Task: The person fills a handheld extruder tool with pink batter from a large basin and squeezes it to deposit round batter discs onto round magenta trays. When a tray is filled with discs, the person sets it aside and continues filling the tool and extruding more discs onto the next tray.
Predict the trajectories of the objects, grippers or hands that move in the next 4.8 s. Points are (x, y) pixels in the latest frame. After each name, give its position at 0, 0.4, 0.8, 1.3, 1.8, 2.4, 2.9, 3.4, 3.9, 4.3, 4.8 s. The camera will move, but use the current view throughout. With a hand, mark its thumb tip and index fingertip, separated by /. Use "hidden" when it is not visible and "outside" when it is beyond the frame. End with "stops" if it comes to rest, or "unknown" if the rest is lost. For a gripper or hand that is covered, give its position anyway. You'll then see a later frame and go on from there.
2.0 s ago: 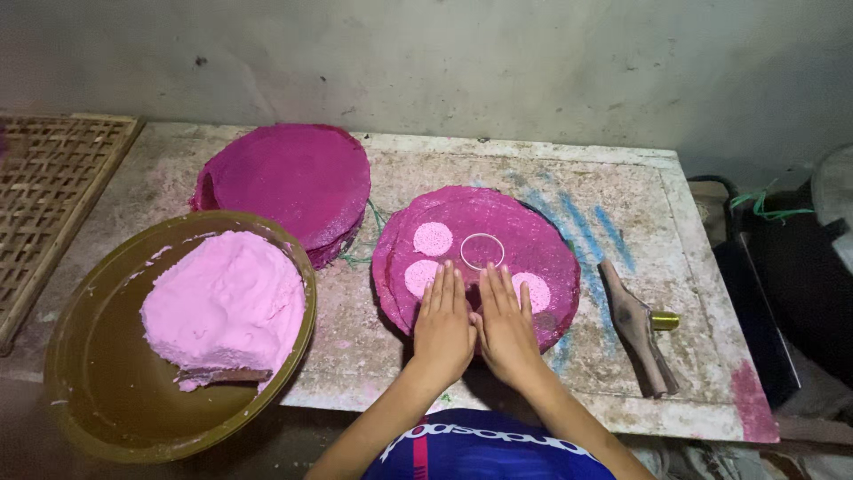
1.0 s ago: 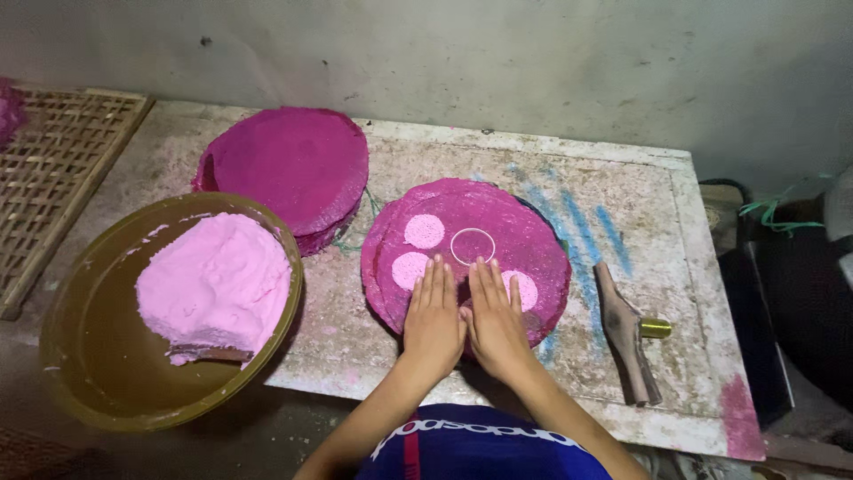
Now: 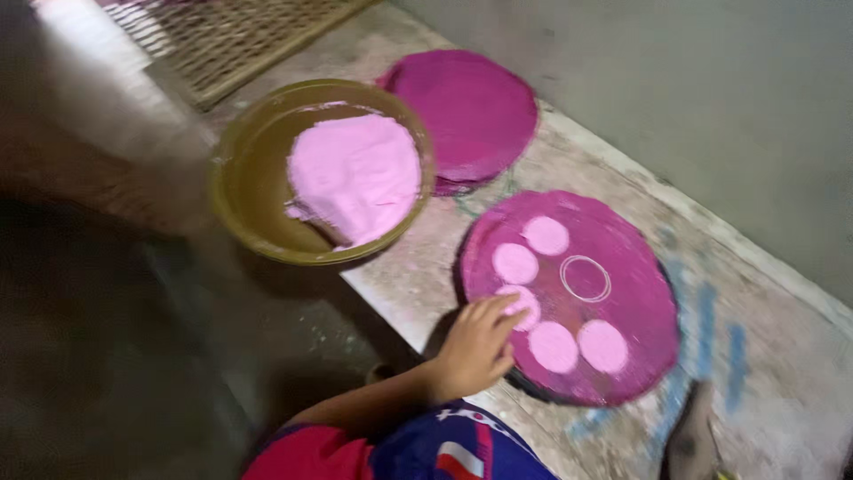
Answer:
wooden extruder press with brass nozzle: (693, 440) (625, 313) (248, 246) (195, 216) (305, 196) (214, 164) (216, 201) (236, 69) (187, 135) stops
olive basin of pink batter: (323, 171) (323, 171) (323, 171) (323, 171) (323, 171) (323, 171) (361, 196) (345, 172) (326, 160) stops
left hand: (510, 348)/(528, 309) (501, 328)/(520, 267) (277, 292)/(326, 273) (252, 242)/(272, 241) (327, 234)/(338, 240) (265, 196)/(263, 186) (271, 235)/(273, 231) (273, 94)/(267, 74) (252, 162)/(249, 143) (259, 186)/(259, 167) (262, 175)/(263, 159)
right hand: (649, 431)/(722, 426) (546, 353)/(573, 327) (381, 283)/(384, 245) (315, 247)/(329, 267) (380, 148)/(353, 111) (374, 183)/(361, 164) (439, 154)/(454, 151) (422, 238)/(427, 239) (300, 184)/(313, 187) (302, 257)/(285, 212) (301, 243)/(290, 203)

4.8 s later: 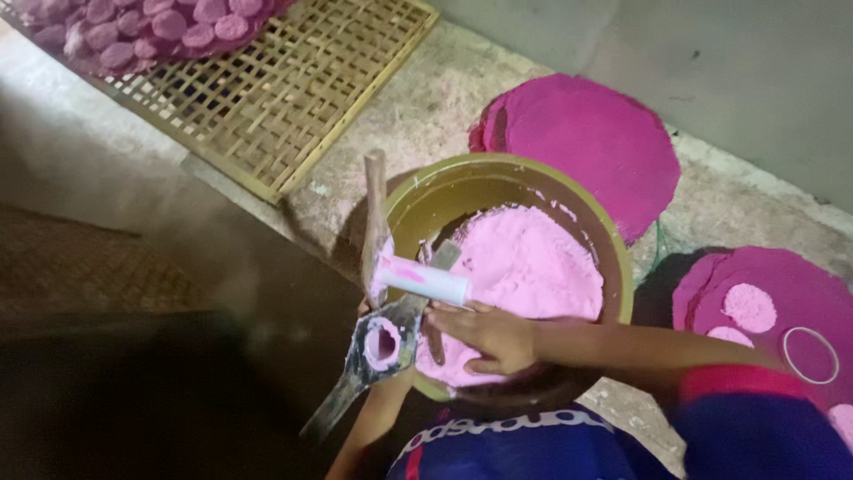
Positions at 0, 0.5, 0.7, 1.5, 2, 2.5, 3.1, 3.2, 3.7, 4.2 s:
wooden extruder press with brass nozzle: (384, 327) (385, 325) (382, 324) (392, 304) (397, 305) (389, 300) (395, 289) (411, 290) (492, 312) (435, 267)
thin batter spatula: (433, 333) (433, 333) (433, 333) (432, 351) (434, 353) (469, 309) (529, 415) (542, 383) (544, 367) (496, 340)
left hand: (435, 315)/(434, 296) (446, 351)/(448, 334) (429, 300)/(427, 283) (420, 300)/(410, 288) (425, 299)/(412, 283) (422, 294)/(415, 285) (427, 286)/(401, 272) (438, 290)/(410, 268) (507, 320)/(498, 279) (450, 267)/(436, 239)
right hand: (467, 366)/(436, 316) (467, 323)/(454, 274) (479, 276)/(473, 229) (409, 323)/(396, 312) (427, 321)/(423, 317) (525, 300)/(495, 288) (578, 399)/(541, 378) (608, 379)/(572, 363) (568, 346)/(553, 323) (536, 355)/(514, 313)

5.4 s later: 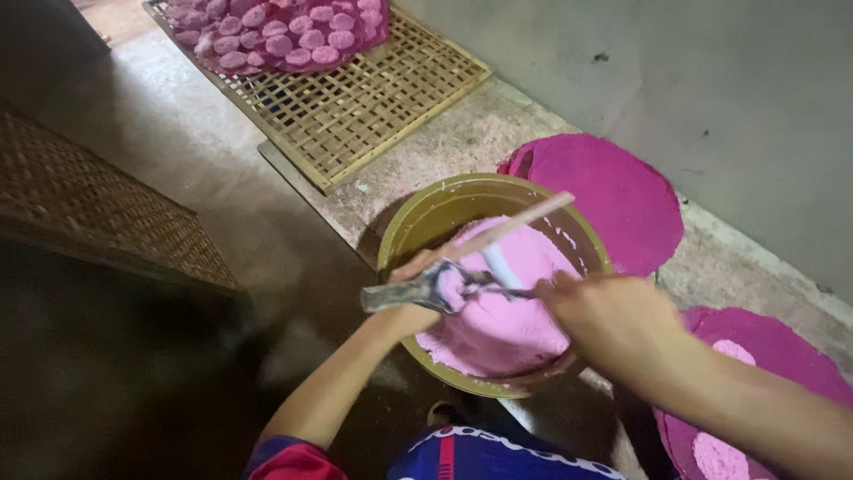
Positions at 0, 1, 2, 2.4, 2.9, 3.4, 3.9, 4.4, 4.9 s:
wooden extruder press with brass nozzle: (450, 280) (384, 187) outside outside outside outside (830, 441) (805, 432) (780, 407)
thin batter spatula: (500, 288) (430, 312) (450, 319) stops
white ring mold: (787, 420) (787, 420) (787, 420) (787, 420) (734, 417) (780, 431) stops
left hand: (460, 294)/(453, 268) (407, 228)/(406, 224) outside (792, 472)/(809, 442) (687, 419)/(713, 425) (780, 367)/(827, 377) (739, 323)/(751, 324) (723, 317)/(734, 324) (723, 295)/(731, 306)
right hand: (562, 318)/(548, 294) (472, 334)/(454, 304) outside outside outside outside outside outside (818, 450)/outside

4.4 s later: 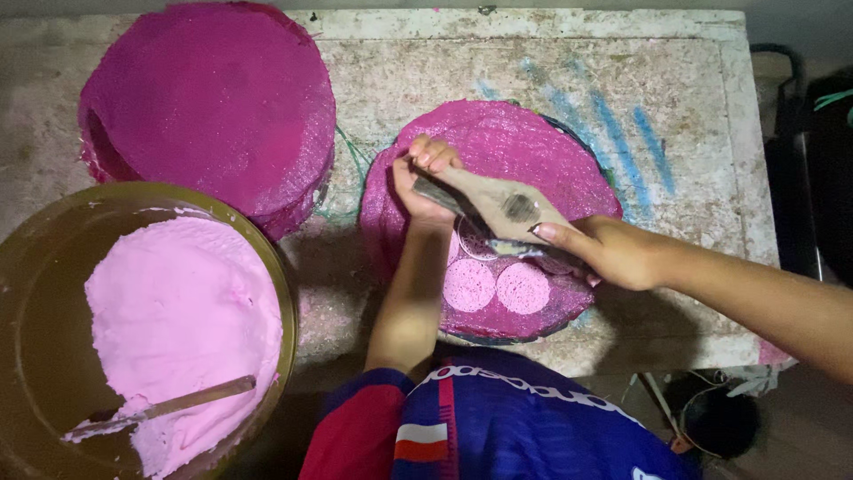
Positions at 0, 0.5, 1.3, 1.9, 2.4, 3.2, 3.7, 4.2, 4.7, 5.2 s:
wooden extruder press with brass nozzle: (507, 213) (482, 205) (495, 192) (656, 197) (660, 208) (498, 144) (511, 142) (501, 156) (503, 135) (625, 138)
white ring mold: (481, 237) (481, 237) (481, 237) (490, 234) (498, 174) (491, 183) stops
left hand: (402, 149)/(411, 152) (381, 133)/(392, 141) (389, 121)/(407, 124) (492, 264)/(480, 186) (476, 197)/(480, 185) (369, 85)/(405, 99) (388, 83)/(422, 102) (383, 89)/(414, 107) (389, 67)/(419, 84) (502, 204)/(471, 138)
right hand: (542, 226)/(565, 266) (518, 225)/(538, 255) (534, 215)/(531, 217) (703, 259)/(622, 237) (711, 262)/(623, 242) (540, 146)/(560, 191) (546, 145)/(563, 164) (537, 157)/(555, 187) (539, 143)/(550, 158) (680, 189)/(628, 188)

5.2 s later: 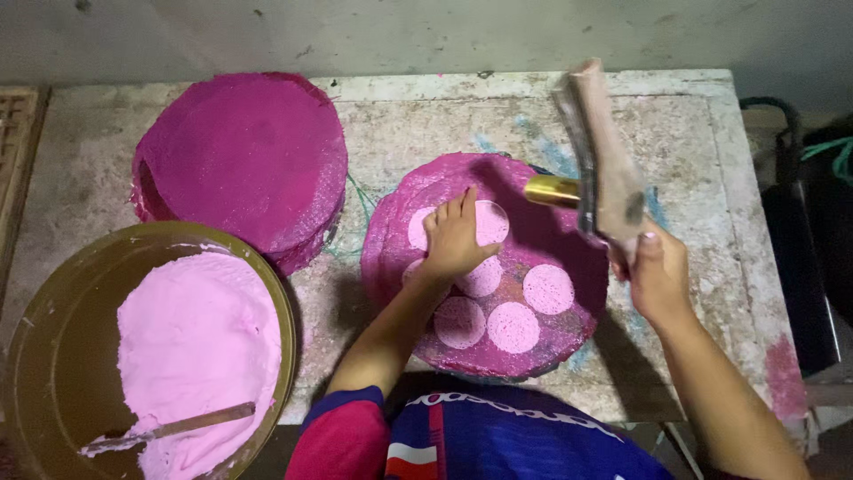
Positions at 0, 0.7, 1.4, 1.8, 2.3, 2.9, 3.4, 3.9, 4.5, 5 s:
wooden extruder press with brass nozzle: (602, 187) (759, 314) (530, 441) outside (194, 460) (85, 450) (89, 444) (104, 416) (201, 372) (152, 395)
thin batter spatula: (171, 428) (171, 428) (171, 428) (171, 428) (171, 428) (180, 370) (234, 420) (151, 388) (175, 398) (138, 429)
white ring mold: (485, 223) (555, 210) (563, 239) stops
left hand: (498, 246)/(468, 184) (542, 236)/(548, 223) (574, 467)/(587, 449) outside outside/(210, 461) (121, 429)/(107, 426) (126, 424)/(103, 423) (136, 401)/(69, 401) (212, 383)/(194, 363) (165, 389)/(124, 363)
right hand: (653, 234)/(611, 232) (783, 372)/(715, 353) (601, 435)/(595, 396) outside (241, 354)/(198, 377) (209, 367)/(208, 346) (270, 412)/(225, 412) (235, 356)/(218, 355) (228, 386)/(219, 375) (195, 398)/(168, 392)

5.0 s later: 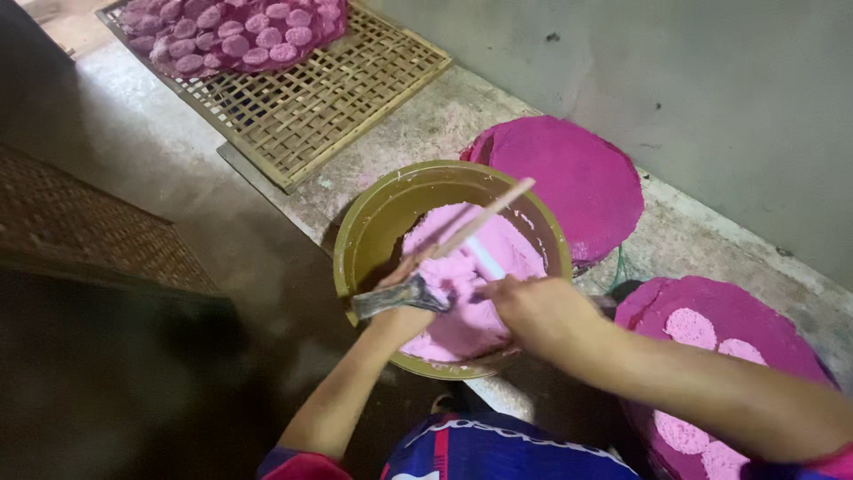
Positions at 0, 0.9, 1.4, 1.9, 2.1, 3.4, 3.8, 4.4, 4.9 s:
wooden extruder press with brass nozzle: (429, 277) (434, 264) (406, 241) (405, 226) (387, 208) outside outside outside outside
thin batter spatula: (467, 291) (466, 266) (429, 204) (443, 242) (435, 266) (460, 316) stops
white ring mold: (814, 434) (814, 434) (814, 434) (814, 434) (814, 434) (814, 434) (814, 434) (814, 434) (683, 457)
round magenta tray with batter discs: (722, 373) (722, 373) (722, 373) (722, 373) (722, 373) (722, 373) (695, 386) (688, 378) (748, 391)
left hand: (442, 280)/(431, 243) (446, 272)/(434, 219) (420, 249)/(407, 227) (413, 238)/(401, 211) (390, 220)/(364, 188) outside (630, 403)/(600, 352) (639, 282)/(655, 255) (719, 442)/(743, 412)
right hand: (512, 303)/(490, 285) (502, 278)/(481, 270) (495, 268)/(472, 228) (481, 272)/(470, 248) (471, 298)/(456, 281) outside outside outside outside

